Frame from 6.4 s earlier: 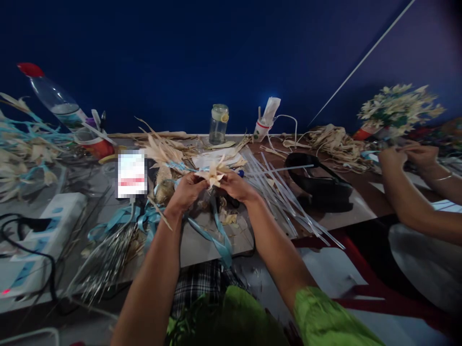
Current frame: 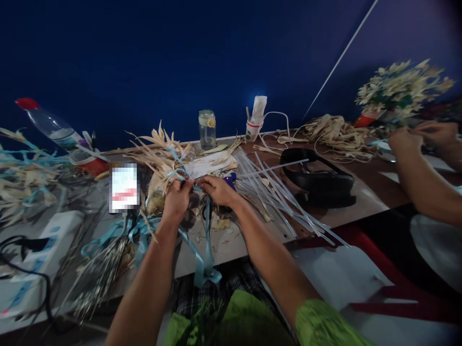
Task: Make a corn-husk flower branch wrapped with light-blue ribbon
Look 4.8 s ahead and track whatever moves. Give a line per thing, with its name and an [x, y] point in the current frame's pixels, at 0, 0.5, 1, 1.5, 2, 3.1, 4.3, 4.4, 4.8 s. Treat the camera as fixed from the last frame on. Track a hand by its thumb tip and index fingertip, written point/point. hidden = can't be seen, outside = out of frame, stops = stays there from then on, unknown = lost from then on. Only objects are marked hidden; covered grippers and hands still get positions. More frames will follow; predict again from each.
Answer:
corn-husk flower branch: [174, 157] [172, 164] [173, 162] [175, 166] [173, 162] [177, 164] stops

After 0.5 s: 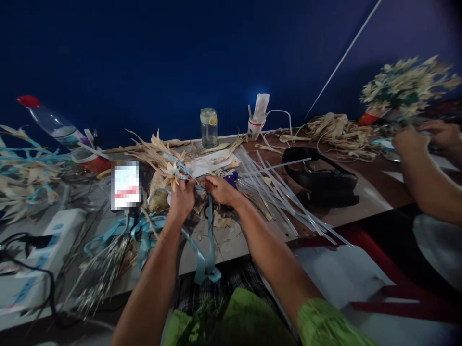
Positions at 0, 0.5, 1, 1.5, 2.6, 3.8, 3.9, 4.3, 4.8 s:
right hand: [200, 184]/[207, 189] [194, 186]/[203, 190] [198, 189]/[199, 194] [199, 188]/[202, 187] [199, 183]/[204, 190] [205, 176]/[207, 188] [204, 176]/[206, 187] [195, 189]/[197, 189] [197, 191]/[198, 192]

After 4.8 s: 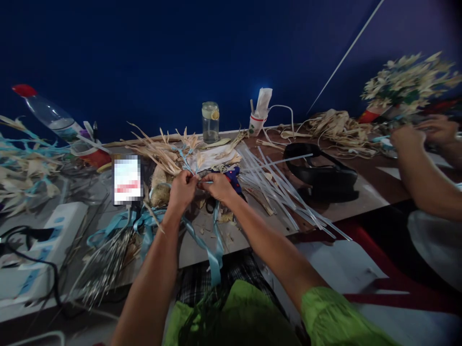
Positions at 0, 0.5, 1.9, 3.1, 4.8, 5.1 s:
corn-husk flower branch: [185, 158] [184, 162] [186, 148] [180, 158] [175, 155] [174, 154]
left hand: [197, 176]/[194, 182] [198, 175]/[202, 176] [201, 174]/[197, 173] [197, 174]/[200, 174] [194, 173]/[193, 176] [194, 171]/[193, 176]

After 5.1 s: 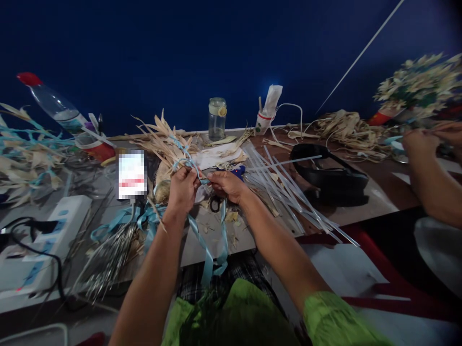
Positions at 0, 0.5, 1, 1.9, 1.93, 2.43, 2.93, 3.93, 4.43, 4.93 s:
corn-husk flower branch: [180, 150] [182, 149] [182, 152] [176, 148] [175, 148] [172, 151] [185, 142] [188, 145] [184, 144] [190, 144]
left hand: [199, 169]/[198, 173] [197, 170]/[197, 173] [196, 171]/[197, 174] [199, 170]/[199, 162] [199, 170]/[199, 162] [197, 169]/[197, 164] [197, 165]/[194, 172] [203, 171]/[196, 171] [205, 170]/[199, 166] [208, 173]/[205, 166]
right hand: [206, 176]/[211, 183] [201, 180]/[206, 185] [199, 185]/[203, 186] [203, 181]/[209, 181] [203, 182]/[210, 182] [202, 183]/[210, 181] [198, 184]/[207, 185] [203, 185]/[211, 182] [203, 185]/[211, 182] [205, 181]/[213, 180]

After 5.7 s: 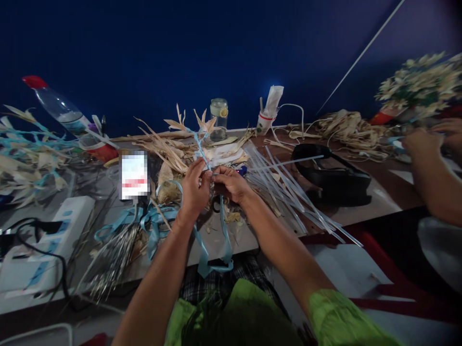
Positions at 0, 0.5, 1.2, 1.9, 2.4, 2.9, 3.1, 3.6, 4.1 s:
corn-husk flower branch: [199, 146] [192, 148] [196, 148] [193, 145] [185, 150] [194, 151] [192, 151] [176, 156] [175, 159]
left hand: [212, 173]/[210, 162] [200, 167]/[191, 154] unknown

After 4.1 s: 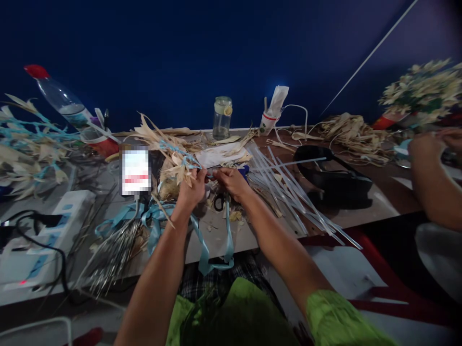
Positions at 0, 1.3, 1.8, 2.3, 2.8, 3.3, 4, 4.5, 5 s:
corn-husk flower branch: [178, 155] [172, 153] [174, 150] [181, 141] [178, 138] [188, 140] [193, 146] [180, 156] [179, 154]
long light-blue ribbon: [220, 266] [267, 200] [354, 281] [281, 247] [249, 237] [254, 238] [256, 241] stops
left hand: [207, 169]/[204, 174] [189, 159]/[184, 164] [200, 160]/[195, 167] [207, 164]/[207, 170] [206, 167]/[207, 172] [209, 169]/[209, 171] [211, 174]/[209, 178] [213, 170]/[211, 173] [212, 171]/[208, 170]
right hand: [213, 171]/[215, 180] [316, 245]/[296, 243] unknown

